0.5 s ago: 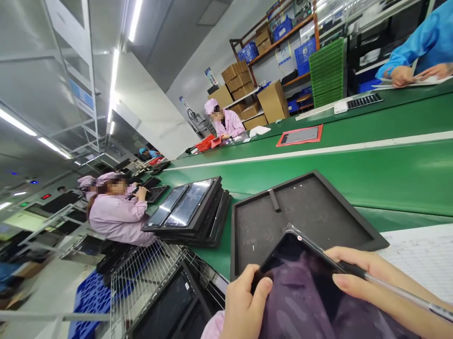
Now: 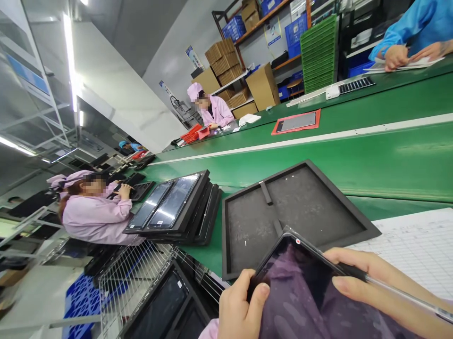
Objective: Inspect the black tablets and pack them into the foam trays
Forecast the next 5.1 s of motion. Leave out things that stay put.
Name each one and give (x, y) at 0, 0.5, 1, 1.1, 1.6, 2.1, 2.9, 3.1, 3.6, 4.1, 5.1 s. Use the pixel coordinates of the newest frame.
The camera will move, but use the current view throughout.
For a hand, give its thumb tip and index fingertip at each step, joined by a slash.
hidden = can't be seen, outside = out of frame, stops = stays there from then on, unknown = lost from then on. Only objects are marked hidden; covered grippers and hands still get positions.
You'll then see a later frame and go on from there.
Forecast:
black tablet: (311, 301) (292, 285) (297, 203) (300, 202) (306, 200) stops
clear ballpoint pen: (400, 294) (433, 259) outside outside outside outside outside outside outside outside outside
left hand: (260, 282)/(258, 277) (256, 244)/(251, 258) (273, 188)/(272, 203) (276, 190)/(277, 201) (327, 251)/(314, 222) (319, 255)/(313, 233) (327, 265)/(313, 230) (325, 264)/(312, 231) (326, 264)/(313, 230) (324, 262)/(313, 231) (327, 265)/(313, 230)
right hand: (329, 281)/(308, 270) (349, 229)/(333, 228) outside outside outside (420, 256)/(412, 251) (386, 248)/(405, 259) (382, 247)/(410, 268) (378, 247)/(400, 263) (386, 249)/(410, 268) (387, 249)/(410, 268)

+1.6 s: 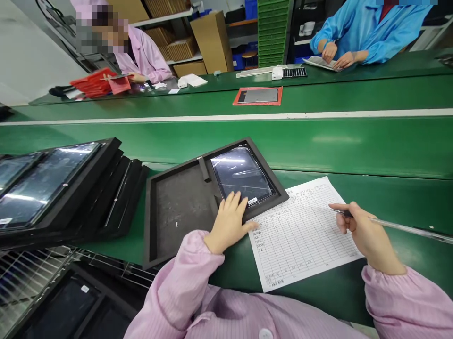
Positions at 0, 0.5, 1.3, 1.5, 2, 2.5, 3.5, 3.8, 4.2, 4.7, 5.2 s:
clear ballpoint pen: (396, 226) (344, 228) (335, 214) (333, 211) (331, 216) stops
left hand: (252, 218)/(246, 195) (246, 222)/(244, 205) (251, 229)/(244, 202) (250, 229)/(243, 203) (250, 229)/(244, 202) (249, 227)/(244, 203) (251, 229)/(244, 203) (250, 227)/(244, 202) (248, 226)/(243, 202) stops
right hand: (346, 200)/(331, 207) (305, 211)/(302, 208) (288, 209)/(297, 215) (287, 209)/(299, 219) (284, 209)/(295, 217) (289, 209)/(299, 219) stops

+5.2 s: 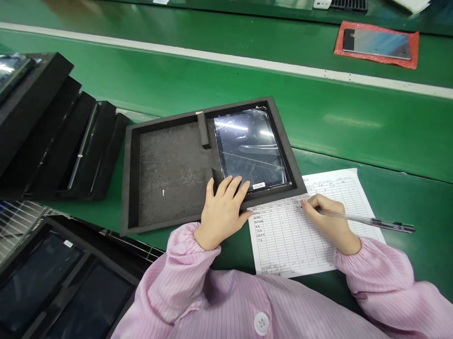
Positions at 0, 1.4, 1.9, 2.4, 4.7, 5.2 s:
black tablet: (91, 303) (78, 323) outside hidden hidden hidden
clear ballpoint pen: (360, 219) hidden hidden (162, 309) (242, 254) (264, 235)
left hand: (249, 208)/(248, 183) (73, 293)/(71, 295) outside unknown

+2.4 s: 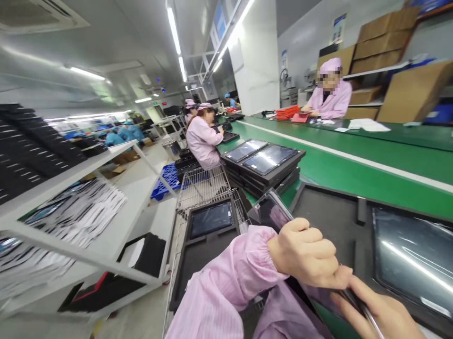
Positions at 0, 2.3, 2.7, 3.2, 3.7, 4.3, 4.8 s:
black tablet: (297, 250) (353, 262) (390, 292) (414, 269) (395, 274) (432, 255) outside
clear ballpoint pen: (357, 303) outside outside outside outside outside hidden
right hand: (331, 293)/(324, 289) (411, 284)/(404, 280) (399, 276)/(408, 283) (444, 288)/outside (387, 303)/(392, 290) (415, 259)/(419, 256) (384, 242)/(381, 248)

